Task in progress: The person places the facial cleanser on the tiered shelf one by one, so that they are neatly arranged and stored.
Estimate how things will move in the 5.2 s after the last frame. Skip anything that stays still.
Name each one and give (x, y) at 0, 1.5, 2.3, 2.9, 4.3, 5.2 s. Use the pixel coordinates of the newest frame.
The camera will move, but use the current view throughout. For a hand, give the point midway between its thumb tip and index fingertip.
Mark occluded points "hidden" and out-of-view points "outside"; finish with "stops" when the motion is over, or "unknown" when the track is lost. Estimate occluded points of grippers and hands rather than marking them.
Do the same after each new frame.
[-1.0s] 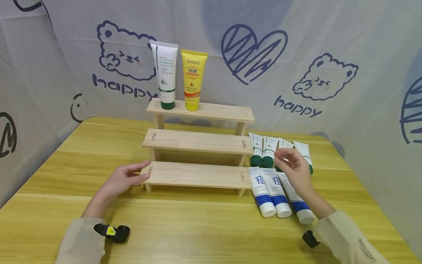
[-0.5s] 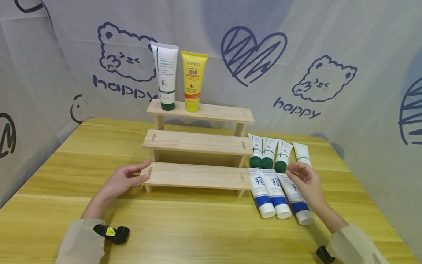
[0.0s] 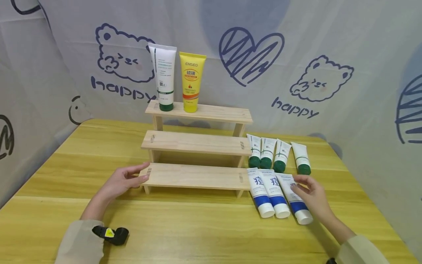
white and blue cleanser tube: (294, 199) (293, 199) (294, 196) (295, 190) (291, 158) (276, 130)
right hand: (286, 179) (284, 190) (287, 189) (286, 182) (284, 151) (273, 127)

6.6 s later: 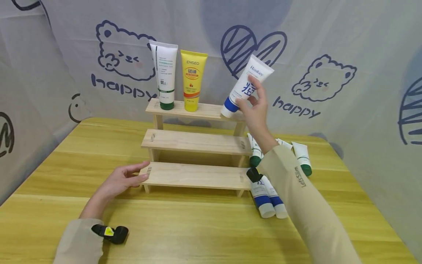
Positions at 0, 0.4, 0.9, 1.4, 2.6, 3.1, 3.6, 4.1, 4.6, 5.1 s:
white and blue cleanser tube: (245, 87) (235, 84) (228, 83) stops
right hand: (239, 90) (229, 87) (225, 87) (228, 86) (236, 105) (245, 118) (255, 136) (260, 156) (265, 169) (271, 178)

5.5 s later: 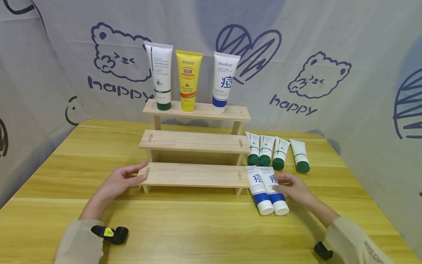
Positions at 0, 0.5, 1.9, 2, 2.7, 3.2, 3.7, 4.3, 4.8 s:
white and blue cleanser tube: (274, 191) (273, 190) (284, 174) (284, 170) (278, 155) (264, 145) (246, 136) (220, 128) (201, 117)
right hand: (267, 178) (264, 180) (278, 163) (278, 160) (276, 146) (263, 140) (245, 133) (220, 126) (201, 117)

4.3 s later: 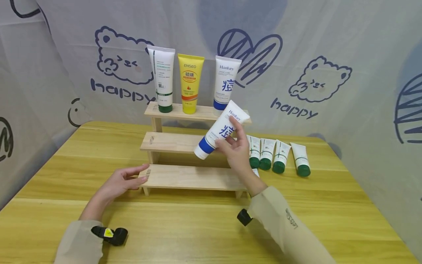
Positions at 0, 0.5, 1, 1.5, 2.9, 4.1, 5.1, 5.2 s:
white and blue cleanser tube: (221, 131) (202, 120) (184, 116) (172, 115) (161, 117) stops
right hand: (221, 128) (202, 119) (183, 116) (171, 116) (179, 141) (223, 164) (250, 176) (252, 176)

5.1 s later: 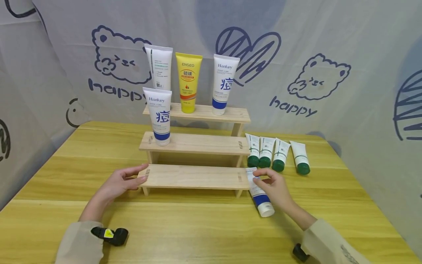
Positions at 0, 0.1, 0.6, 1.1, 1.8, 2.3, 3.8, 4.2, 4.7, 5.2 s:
white and blue cleanser tube: (259, 192) (259, 192) (259, 192) (259, 192) (260, 192) (262, 191) (273, 158) (265, 148) (254, 137) (238, 129)
right hand: (249, 174) (252, 175) (255, 178) (253, 180) (250, 182) (256, 180) (268, 151) (265, 141) (255, 133) (239, 124)

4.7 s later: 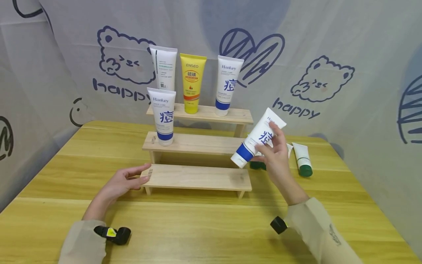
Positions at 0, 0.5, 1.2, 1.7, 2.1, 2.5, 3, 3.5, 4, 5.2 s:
white and blue cleanser tube: (258, 138) (242, 130) (219, 120) (209, 115) (201, 115) (192, 117) stops
right hand: (258, 134) (242, 125) (220, 117) (208, 115) (200, 114) (192, 117) (193, 123) (205, 132) (222, 144) (258, 165)

